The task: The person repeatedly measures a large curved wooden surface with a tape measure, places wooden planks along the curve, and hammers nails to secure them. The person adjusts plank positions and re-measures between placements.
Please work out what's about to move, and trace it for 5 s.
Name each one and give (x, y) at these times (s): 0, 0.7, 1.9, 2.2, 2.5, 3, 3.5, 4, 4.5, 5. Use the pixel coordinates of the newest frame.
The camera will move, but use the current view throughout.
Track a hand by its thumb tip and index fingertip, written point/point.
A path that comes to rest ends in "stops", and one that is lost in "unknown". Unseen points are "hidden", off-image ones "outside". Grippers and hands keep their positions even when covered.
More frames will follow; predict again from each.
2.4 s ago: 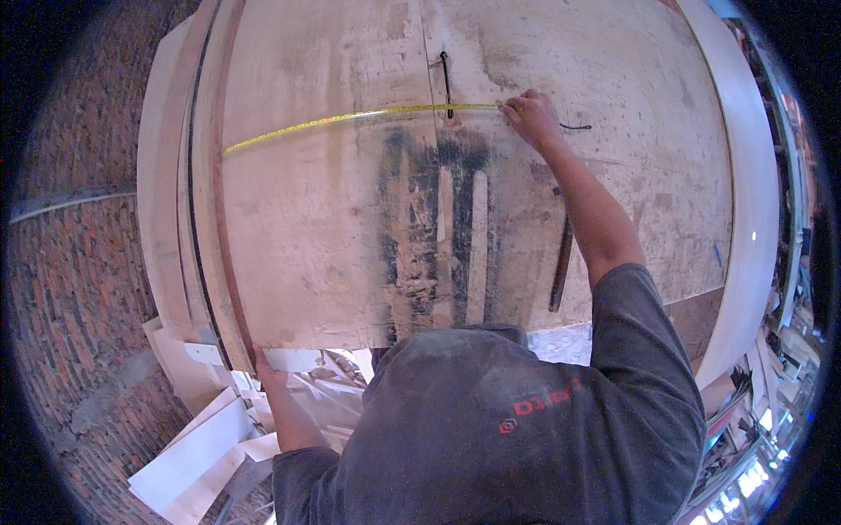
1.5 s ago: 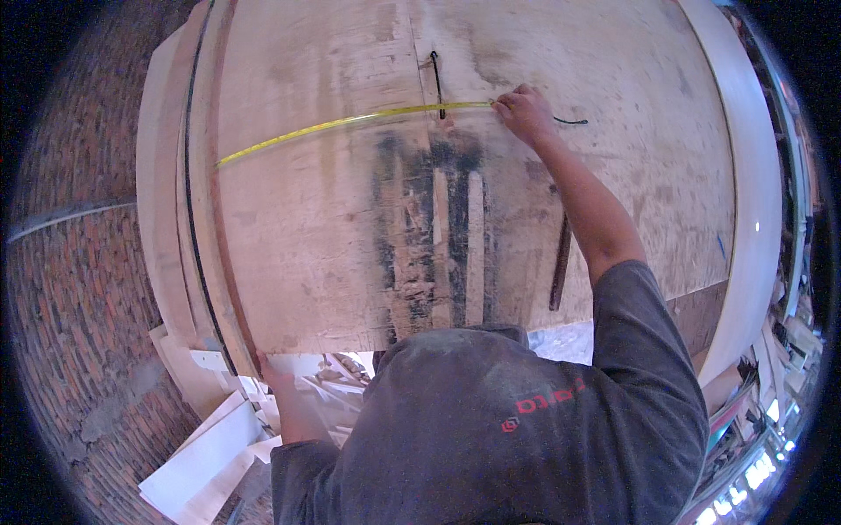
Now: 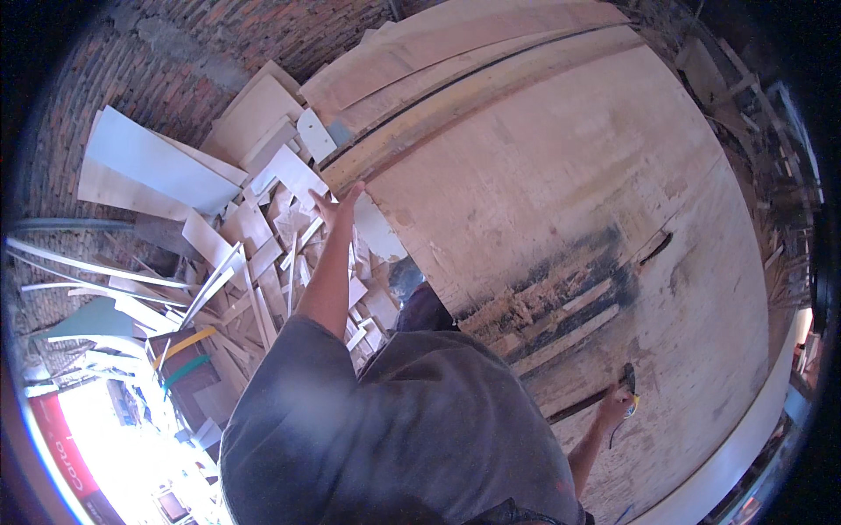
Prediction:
hammer with dark handle: (594, 398) (540, 276) (413, 165) (400, 150) (431, 155) (559, 116) (569, 61) (568, 59) (555, 69) (520, 65)
T-shaped wooden saw fence: (453, 105) (454, 106) (443, 106) (441, 107) (464, 89) (493, 80) (494, 81) (492, 79) (498, 81) (470, 83)
left hand: (362, 184)/(315, 187) (393, 176)/(380, 114) unknown
right hand: (611, 385)/(626, 392) (532, 294)/(540, 288) (423, 194)/(428, 174) (415, 180)/(420, 155) (431, 184)/(441, 175) (549, 149)/(569, 139) (562, 87)/(574, 74) (565, 85)/(576, 70) (550, 80)/(565, 72) (588, 240)/(599, 236)

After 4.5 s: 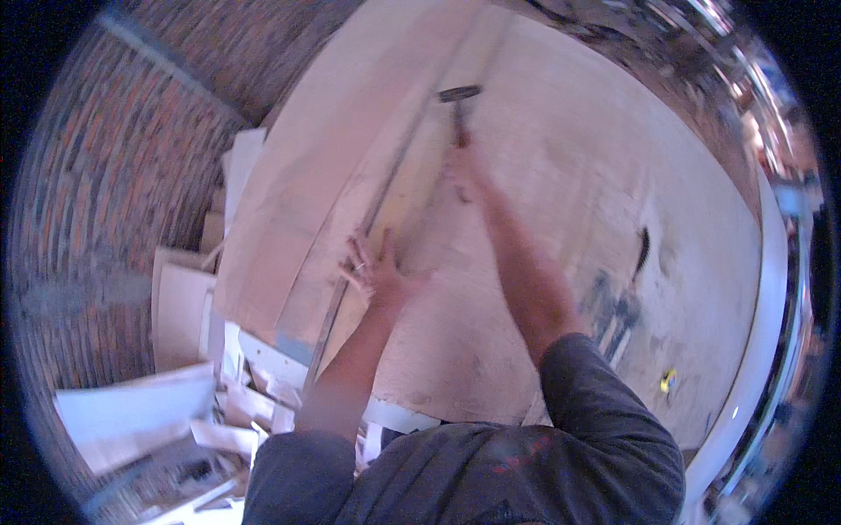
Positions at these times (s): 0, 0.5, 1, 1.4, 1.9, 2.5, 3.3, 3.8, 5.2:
yellow tape measure: (668, 381) (668, 381) (659, 362) (604, 397) (595, 409) (689, 395) (670, 295) (673, 295) (616, 338)
hammer with dark handle: (461, 131) (424, 160) stops
T-shaped wooden saw fence: (411, 190) (390, 219) stops
left hand: (430, 276)/(380, 227) (401, 260)/(355, 222) (510, 330)/(500, 301) (578, 387)/(572, 383) (573, 400)/(566, 399) (396, 270)/(398, 264) (470, 364)/(439, 316) unknown
right hand: (459, 144)/(468, 122) (584, 303)/(591, 291) (646, 362)/(665, 351) (597, 387)/(593, 370) (583, 413)/(585, 388) (665, 374)/(665, 369) (662, 290)/(662, 287) (662, 291)/(663, 286) (604, 331)/(618, 315)

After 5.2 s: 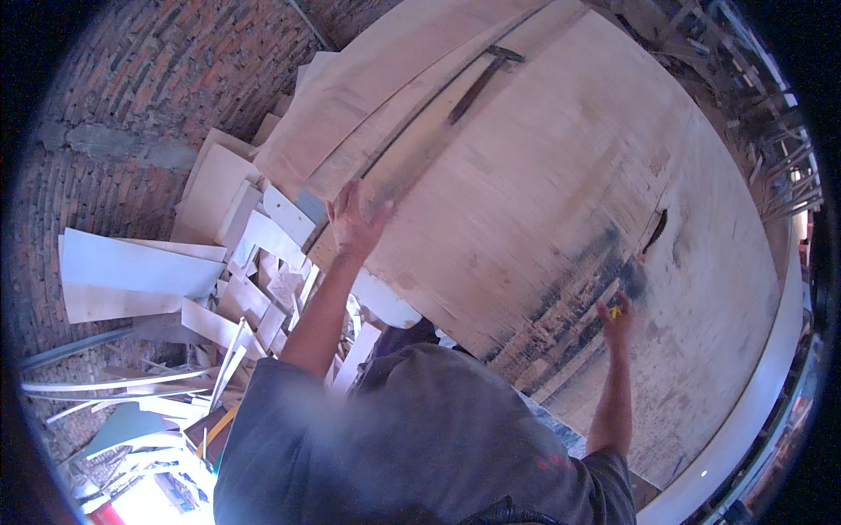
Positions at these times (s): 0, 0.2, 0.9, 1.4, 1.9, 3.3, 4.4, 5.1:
yellow tape measure: (615, 312) (612, 312) (596, 308) (580, 304) (580, 304) (580, 304) (592, 309) (576, 344)
hammer with dark handle: (477, 85) (477, 85) (504, 80) (359, 112) (348, 124) (397, 210) (385, 156) (385, 156)
T-shaped wooden saw fence: (434, 131) (434, 131) (426, 140) (430, 128) (421, 139) (468, 112) stops
left hand: (390, 208)/(359, 179) (371, 199)/(350, 169) (385, 208)/(375, 172) (381, 209)/(369, 168) (379, 206)/(369, 165) (364, 192)/(367, 169) (478, 247)/(484, 226) (522, 272)/(525, 268)
right hand: (604, 305)/(622, 294) (579, 262)/(595, 252) (489, 89)/(510, 84) (354, 115)/(353, 120) (351, 121)/(348, 129) (397, 239)/(406, 213) (564, 305)/(587, 288) (551, 335)/(556, 318)

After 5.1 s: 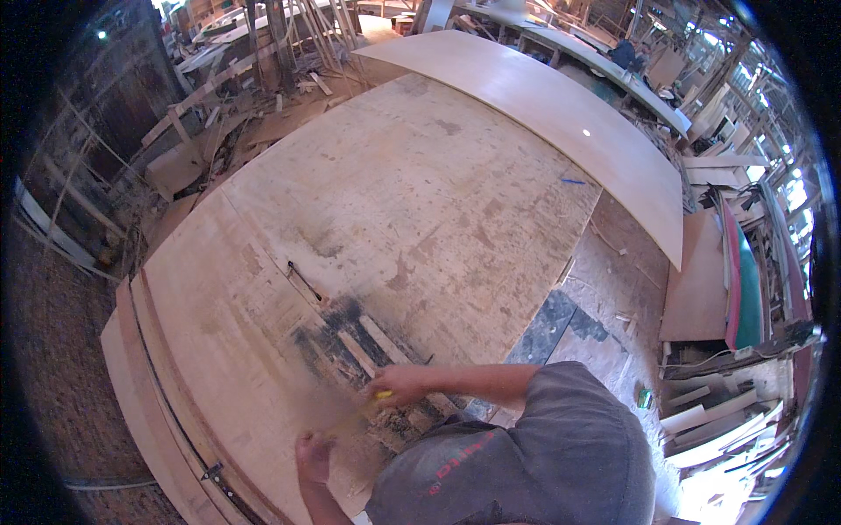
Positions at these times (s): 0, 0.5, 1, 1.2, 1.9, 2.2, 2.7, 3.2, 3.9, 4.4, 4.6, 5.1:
yellow tape measure: (382, 394) (430, 276) (360, 254) (346, 260) stops
left hand: (318, 435)/(317, 429) (253, 460)/(234, 457) (328, 476)/(280, 471) (328, 476)/(280, 471) (326, 483)/(279, 475) unknown
right hand: (383, 406)/(372, 397) (437, 277)/(434, 275) (364, 254)/(367, 251) (354, 258)/(355, 255) (345, 266)/(345, 262) (344, 266)/(344, 263) (342, 266)/(342, 262) (342, 267)/(342, 262) (345, 267)/(345, 261) stops

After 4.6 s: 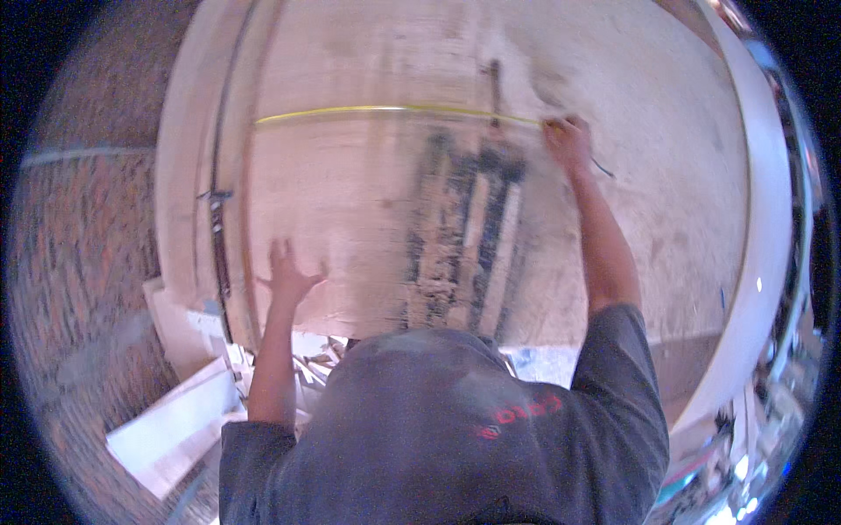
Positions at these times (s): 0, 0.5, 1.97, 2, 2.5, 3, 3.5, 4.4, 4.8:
yellow tape measure: (555, 127) (557, 129) (560, 128) (559, 128) (561, 128) (570, 134) (555, 131) (563, 192) (557, 231)
right hand: (546, 130)/(549, 124) (549, 128)/(552, 122) (555, 128)/(556, 122) (554, 128)/(555, 121) (554, 128)/(556, 121) (564, 133)/(565, 128) (548, 130)/(550, 125) (556, 192)/(566, 181) (483, 205)/(501, 191)

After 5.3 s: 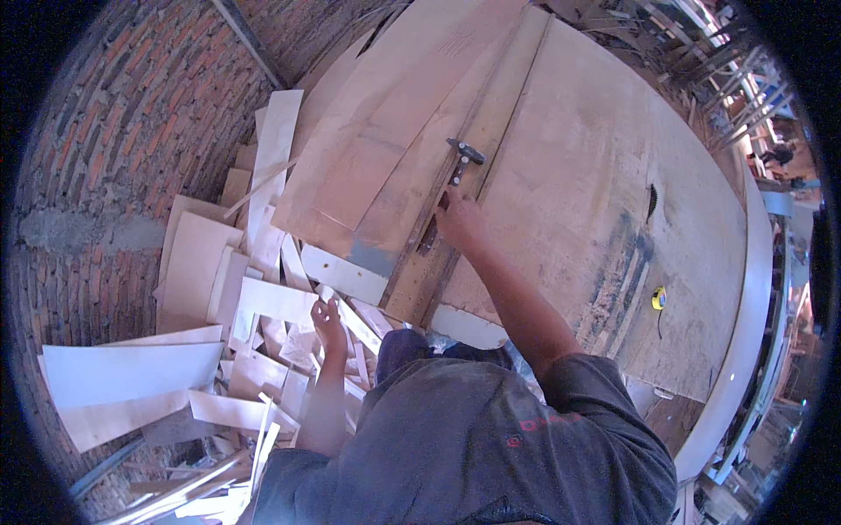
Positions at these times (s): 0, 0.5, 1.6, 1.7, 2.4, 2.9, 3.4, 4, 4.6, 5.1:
hammer with dark handle: (449, 188) (518, 228) (585, 349) (585, 349) (585, 349) (585, 349) (590, 342) (528, 302) (524, 295) (532, 296)
T-shaped wooden saw fence: (470, 177) (470, 177) (473, 150) (470, 154) (561, 250) (535, 241) (509, 230) (506, 233) (512, 234) (516, 200)
left hand: (331, 302)/(321, 301) (313, 252)/(297, 254) (319, 240)/(303, 235) (305, 233)/(289, 228) (435, 311)/(402, 288) (410, 336)/(396, 321) (394, 313)/(389, 306) (412, 318)/(405, 316) (436, 327)/(431, 327) (431, 322)/(442, 316)
right hand: (442, 212)/(450, 191) (503, 248)/(517, 218) (481, 324)/(486, 316) (491, 322)/(491, 316) (581, 401)/(589, 393) (564, 362)/(580, 348) (573, 346)/(578, 340) (527, 310)/(532, 294) (526, 301)/(528, 285) (526, 309)/(527, 296)

